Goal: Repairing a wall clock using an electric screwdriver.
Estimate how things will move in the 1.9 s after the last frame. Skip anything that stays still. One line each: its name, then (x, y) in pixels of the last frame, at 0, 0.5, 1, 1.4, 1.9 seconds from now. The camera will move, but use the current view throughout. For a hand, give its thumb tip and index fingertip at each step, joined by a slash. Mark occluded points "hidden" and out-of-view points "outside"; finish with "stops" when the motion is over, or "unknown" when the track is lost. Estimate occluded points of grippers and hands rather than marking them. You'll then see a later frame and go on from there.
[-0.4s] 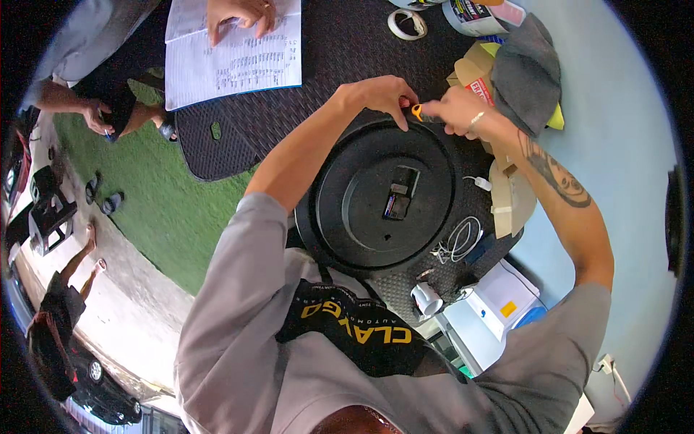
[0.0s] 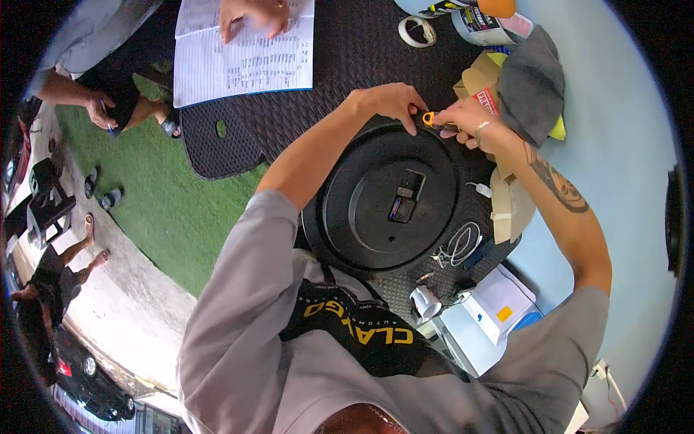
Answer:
left hand: (412, 134)/(425, 115) (408, 136)/(420, 118) (392, 123)/(382, 107) stops
right hand: (435, 125)/(440, 119) (436, 130)/(441, 131) (440, 121)/(431, 109) (437, 128)/(436, 106) (438, 139)/(433, 115)

